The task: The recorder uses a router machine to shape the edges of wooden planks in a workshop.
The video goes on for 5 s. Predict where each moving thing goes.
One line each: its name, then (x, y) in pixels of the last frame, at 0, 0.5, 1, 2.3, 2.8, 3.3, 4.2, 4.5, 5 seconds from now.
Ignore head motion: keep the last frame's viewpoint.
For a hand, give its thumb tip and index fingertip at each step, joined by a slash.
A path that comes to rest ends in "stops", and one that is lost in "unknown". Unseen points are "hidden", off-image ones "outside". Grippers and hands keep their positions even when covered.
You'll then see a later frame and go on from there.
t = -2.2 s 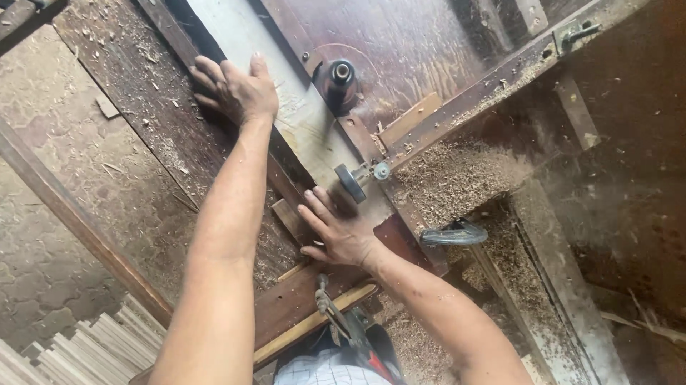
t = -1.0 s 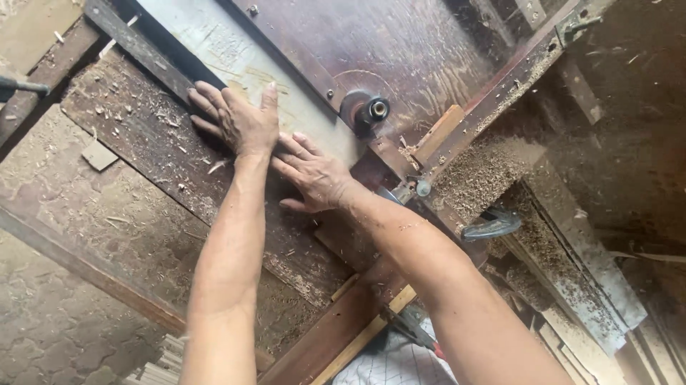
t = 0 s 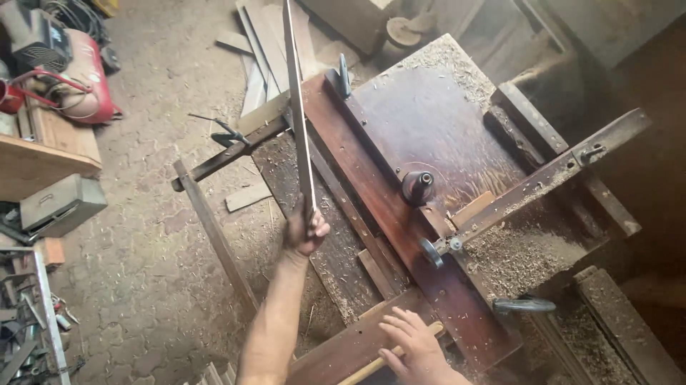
pale wooden plank: (298, 107) (274, 148) (302, 118) hidden hidden hidden hidden hidden hidden
light brown wooden plank: (590, 342) (590, 342) (590, 342) (590, 342) outside outside (389, 369) outside outside
reddish wooden sliding sled: (359, 344) (359, 344) (359, 344) (325, 307) (311, 280) stops
left hand: (299, 194)/(312, 197) (293, 269)/(309, 263) (314, 217)/(320, 221) (327, 313)/(311, 309) unknown
right hand: (381, 352)/(380, 323) (377, 355)/(380, 326) (373, 326)/(378, 301) outside outside outside outside outside outside

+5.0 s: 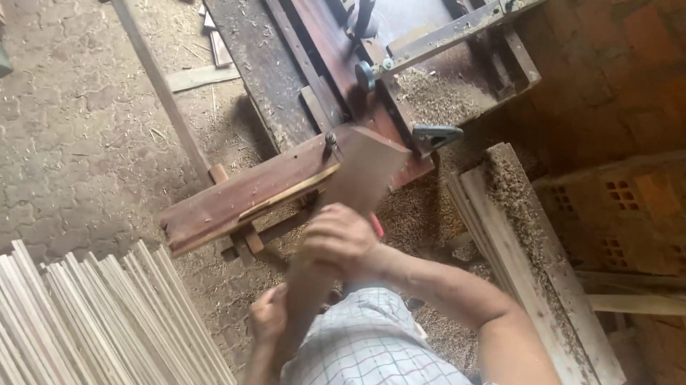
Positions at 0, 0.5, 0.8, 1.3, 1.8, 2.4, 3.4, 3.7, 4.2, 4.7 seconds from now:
light brown wooden plank: (327, 246) (200, 228) (215, 203) (233, 200) (215, 197) (232, 195) (212, 119) (221, 91) (237, 65) (247, 60)
reddish wooden sliding sled: (255, 195) (255, 195) (255, 195) (255, 195) (255, 195) (291, 206) (243, 188) (247, 172) (246, 162) (249, 157)
red-handled toggle clamp: (334, 148) (334, 148) (354, 167) (358, 170) (342, 170) (347, 191) (309, 151) stops
left hand: (281, 294)/(284, 293) (153, 288)/(153, 308) (166, 231)/(156, 249) (261, 178)/(243, 197) (299, 163)/(281, 163) (315, 162)/(301, 162) (258, 186)/(248, 162) (256, 171)/(245, 147) (254, 162)/(244, 137) (255, 159)/(245, 135)
right hand: (313, 257)/(308, 243) (362, 157)/(359, 135) (367, 228)/(369, 216) (365, 231)/(363, 228) (355, 219)/(355, 215) (349, 234)/(360, 221) (300, 127)/(301, 95) (298, 113)/(301, 80) (297, 103)/(301, 73) (298, 102)/(301, 71)

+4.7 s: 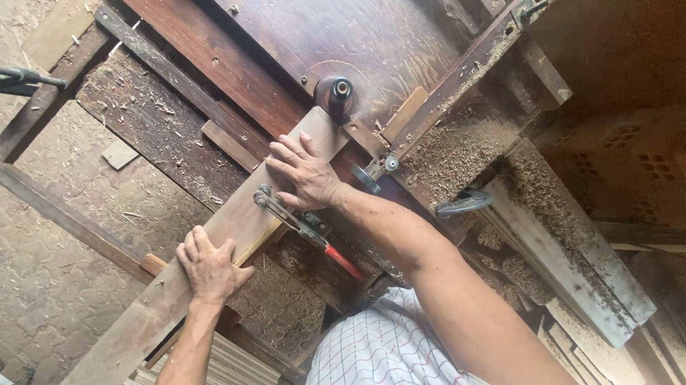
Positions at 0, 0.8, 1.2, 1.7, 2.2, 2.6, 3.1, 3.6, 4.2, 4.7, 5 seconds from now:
light brown wooden plank: (204, 251) (205, 251) (202, 249) (196, 249) (189, 251) (185, 252) (173, 288) (158, 282) (192, 273) (308, 331) (431, 361)
reddish wooden sliding sled: (244, 255) (245, 255) (243, 254) (240, 252) (234, 249) (229, 247) (224, 276) (212, 262) (250, 263) (362, 332) (353, 365)
red-handled toggle clamp: (307, 229) (307, 229) (307, 229) (307, 229) (307, 229) (307, 229) (298, 214) (282, 211) (319, 260) (460, 366) outside
left hand: (253, 269)/(233, 248) (250, 270)/(230, 249) (249, 268)/(229, 246) (246, 263)/(225, 242) (244, 261)/(222, 239) (242, 260)/(218, 237) (242, 236)/(210, 223) (222, 220)/(192, 219) (214, 246)/(193, 257) (309, 373)/(302, 359) outside/(400, 378)
right hand: (280, 198)/(270, 158) (278, 197)/(267, 158) (277, 196)/(266, 157) (274, 191)/(262, 152) (271, 187)/(257, 147) (264, 185)/(251, 144) (305, 237)/(309, 218) (301, 232)/(302, 229) (339, 261)/(345, 260) (443, 333)/(443, 315) (515, 310)/(499, 307)

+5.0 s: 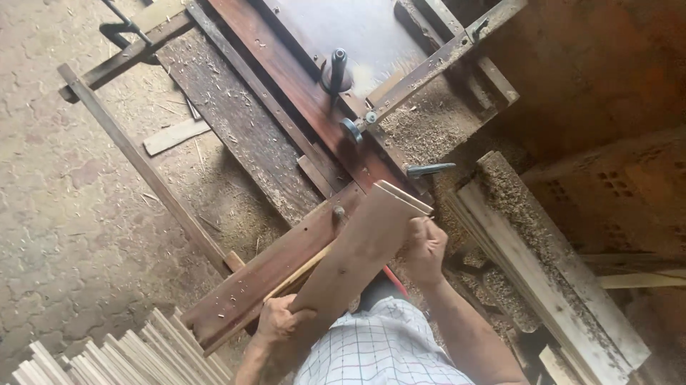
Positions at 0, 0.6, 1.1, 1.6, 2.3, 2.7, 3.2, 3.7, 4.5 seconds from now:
light brown wooden plank: (338, 278) (558, 291) (470, 216) (418, 287) (415, 248) (409, 238) (401, 229) (388, 211) (379, 187)
left hand: (316, 313)/(309, 303) (443, 315)/(419, 313) (414, 182)/(397, 182) (418, 345)/(409, 334) (335, 154)/(328, 162) (326, 132)/(318, 143) (336, 124)/(318, 138) (313, 100)/(300, 112) (301, 71)/(290, 85)
right hand: (417, 231)/(407, 237) (481, 261)/(492, 235) (505, 323)/(496, 340) (479, 339)/(481, 346) (458, 274)/(459, 287) (468, 311)/(470, 320) (472, 297)/(474, 308) (459, 282)/(471, 303) (447, 263)/(457, 283)

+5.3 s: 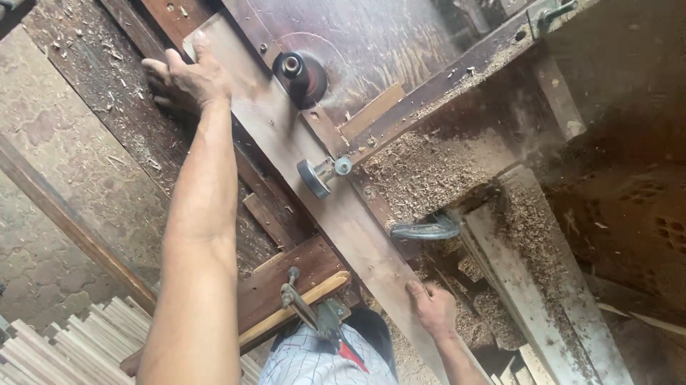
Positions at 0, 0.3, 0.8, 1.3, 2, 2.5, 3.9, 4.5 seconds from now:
light brown wooden plank: (327, 203) (332, 221) (352, 244) (344, 231) (316, 198) (296, 170) (294, 174) (271, 167)
left hand: (197, 36)/(179, 53) (194, 69)/(164, 90) (279, 152)/(257, 164) (270, 146)/(254, 158) (236, 112)/(225, 124) (213, 70)/(209, 86) (288, 168)/(277, 176) (248, 129)/(243, 138)
right hand: (409, 285)/(420, 305) (409, 281)/(417, 297) (488, 382)/(519, 379) (466, 371)/(457, 359) (454, 347)/(442, 337) (435, 331)/(427, 321) (363, 369)/(368, 336) (319, 326)/(316, 294)

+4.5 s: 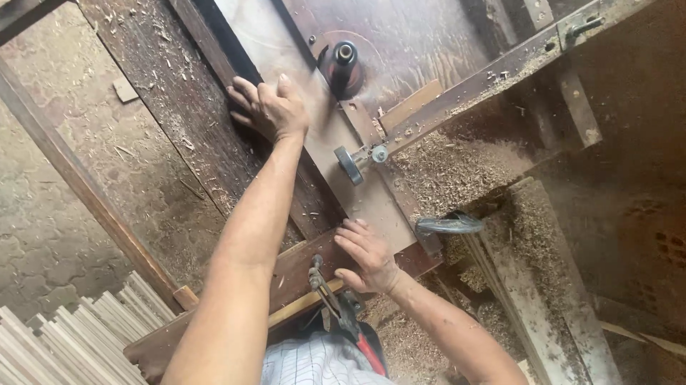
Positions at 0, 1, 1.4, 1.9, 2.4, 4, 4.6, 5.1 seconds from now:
light brown wooden plank: (305, 112) (294, 88) (286, 75) (287, 52) (294, 35) hidden hidden hidden
reddish wooden sliding sled: (281, 289) (281, 289) (281, 289) (281, 289) (281, 289) (330, 312) (315, 337) (381, 305)
left hand: (284, 77)/(275, 88) (262, 45)/(254, 60) (283, 59)/(253, 69) (329, 111)/(283, 101) (321, 76)/(281, 72) (303, 318)/(286, 303) (282, 301)/(258, 300) unknown
right hand: (337, 269)/(338, 236) (316, 240)/(316, 207) (309, 228)/(311, 193) (301, 204)/(303, 165) (299, 173)/(299, 135) outside/(254, 384) outside (488, 366)/(499, 350)

